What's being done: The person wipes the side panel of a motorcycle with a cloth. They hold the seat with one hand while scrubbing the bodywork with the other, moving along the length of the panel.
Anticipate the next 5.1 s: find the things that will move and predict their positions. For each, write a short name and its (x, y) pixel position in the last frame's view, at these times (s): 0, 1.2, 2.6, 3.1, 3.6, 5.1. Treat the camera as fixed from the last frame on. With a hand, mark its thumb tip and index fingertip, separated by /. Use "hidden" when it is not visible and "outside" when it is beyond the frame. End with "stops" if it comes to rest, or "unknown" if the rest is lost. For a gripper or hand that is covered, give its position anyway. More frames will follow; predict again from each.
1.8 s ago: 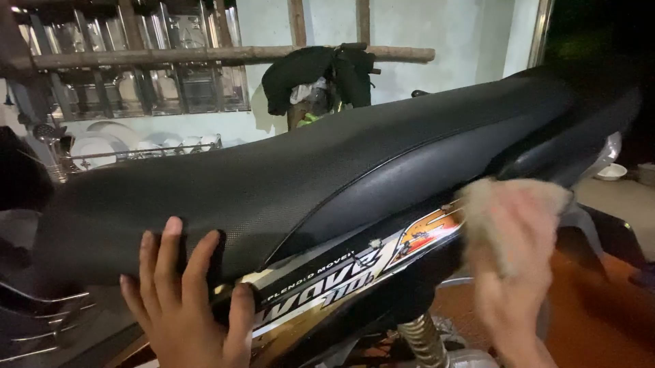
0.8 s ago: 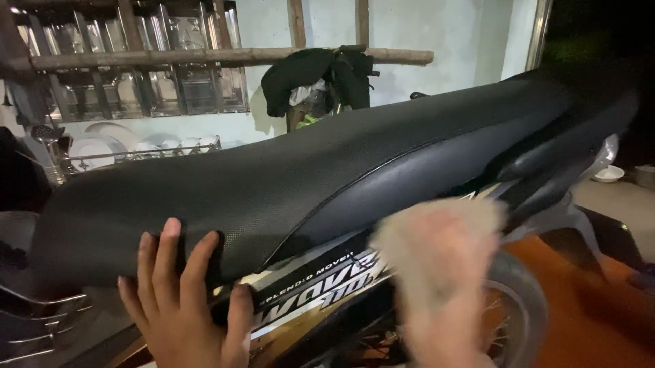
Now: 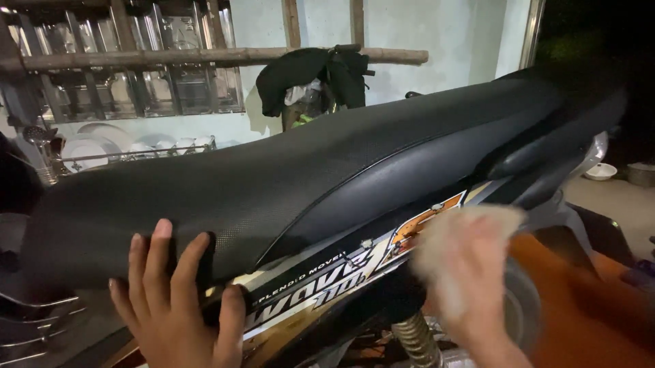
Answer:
beige cleaning cloth: (464, 250) (408, 264) (373, 285) (353, 304) (378, 290) (435, 259)
right hand: (437, 246)/(449, 250) (377, 270)/(406, 267) (354, 291)/(343, 288) (382, 278)/(378, 289) (381, 344)/(357, 292) (417, 279)/(422, 284)

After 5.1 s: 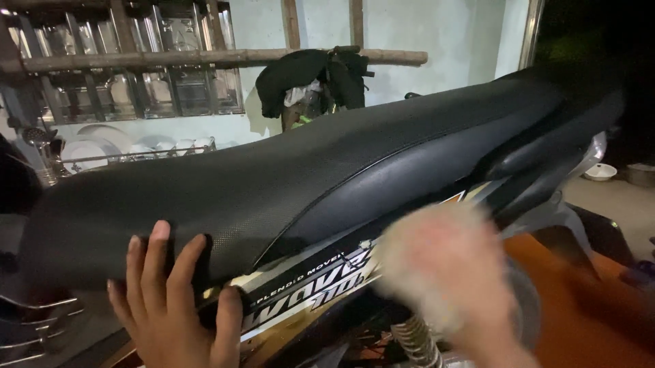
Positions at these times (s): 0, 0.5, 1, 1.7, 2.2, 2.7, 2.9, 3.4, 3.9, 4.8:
beige cleaning cloth: (435, 258) (462, 254) (491, 223) (378, 276) (365, 286) (360, 287) (488, 219) (490, 214) (480, 223) (474, 221)
right hand: (417, 277)/(422, 282) (468, 254)/(466, 248) (455, 245)/(444, 240) (366, 273)/(367, 277) (363, 273)/(356, 289) (358, 304)/(332, 282) (443, 232)/(451, 238) (471, 250)/(462, 212) (453, 250)/(449, 212) (451, 249)/(442, 217)

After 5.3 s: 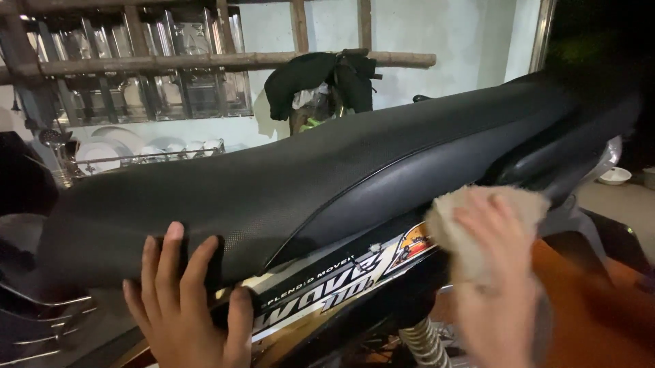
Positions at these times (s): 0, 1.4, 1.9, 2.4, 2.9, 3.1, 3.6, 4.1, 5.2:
beige cleaning cloth: (485, 227) (475, 244) (470, 249) (436, 287) (396, 291) (386, 270) (394, 284) (374, 297) (283, 342)
left hand: (244, 286)/(214, 241) (245, 285)/(215, 240) (245, 283)/(217, 241) (250, 289)/(219, 241) (245, 284)/(224, 243) (352, 298)/(356, 297) (409, 345)/(410, 284) (412, 346)/(413, 271) (324, 310)/(318, 308)
right hand: (447, 257)/(447, 218) (428, 264)/(424, 239) (449, 276)/(443, 246) (398, 312)/(416, 278) outside/(371, 268) (449, 347)/(411, 232) (523, 179)/(531, 154) (490, 187)/(521, 167) (503, 163)/(524, 174)

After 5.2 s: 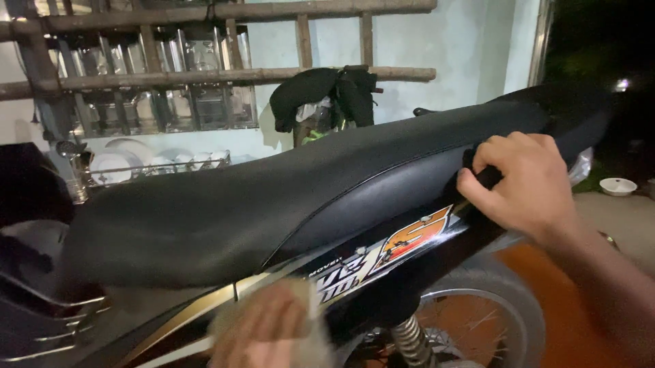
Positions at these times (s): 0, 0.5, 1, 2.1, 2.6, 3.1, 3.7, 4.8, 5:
beige cleaning cloth: (271, 327) (362, 285) (390, 264) (358, 287) (275, 327) (255, 337) outside (336, 287) (273, 321)
left hand: (308, 301)/(303, 298) (358, 306)/(383, 255) (389, 280)/(411, 236) (366, 294)/(376, 254) (309, 318)/(307, 288) (294, 329)/(287, 304) (345, 359)/(362, 322) (318, 296)/(334, 264) (334, 308)/(339, 270)
right hand: (464, 172)/(483, 181) (463, 172)/(476, 178) (463, 175)/(478, 179) (452, 194)/(483, 179) (457, 180)/(477, 177) (459, 178)/(476, 176) (464, 180)/(480, 177) (464, 182)/(479, 177) (458, 181)/(474, 178)

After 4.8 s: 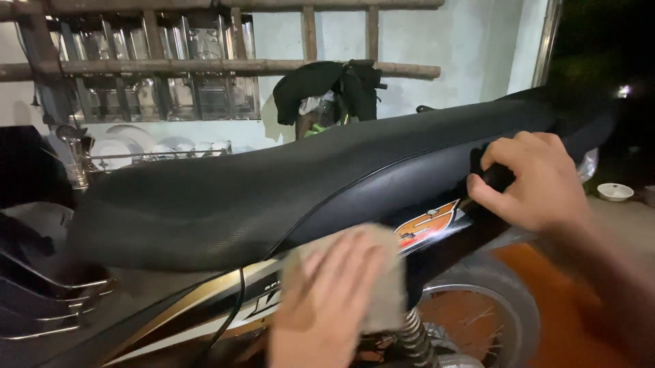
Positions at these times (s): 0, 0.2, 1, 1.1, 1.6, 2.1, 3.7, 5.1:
beige cleaning cloth: (344, 280) (281, 311) (402, 243) (386, 254) (426, 237) (379, 260) (251, 327) (337, 292)
left hand: (325, 289)/(342, 258) (341, 301)/(347, 263) (417, 248)/(417, 205) (389, 267)/(405, 219) (441, 241)/(444, 202) (397, 251)/(390, 220) (267, 309)/(280, 301) (347, 299)/(371, 261)

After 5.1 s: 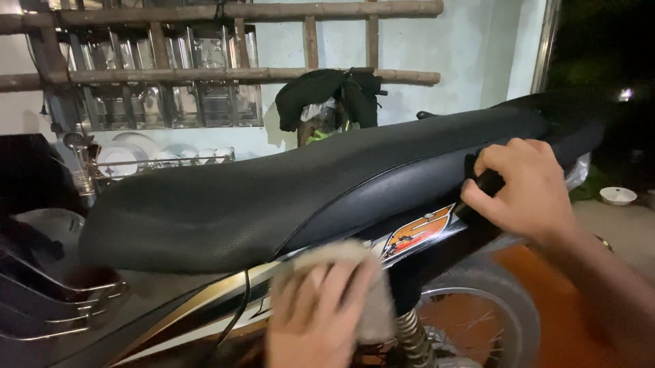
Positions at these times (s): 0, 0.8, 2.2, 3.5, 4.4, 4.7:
beige cleaning cloth: (333, 293) (294, 294) (290, 300) (286, 307) (398, 260) (345, 302)
left hand: (343, 300)/(365, 263) (320, 289)/(315, 260) (334, 322)/(318, 256) (315, 299)/(318, 273) (406, 277)/(421, 232) (359, 300)/(375, 271)

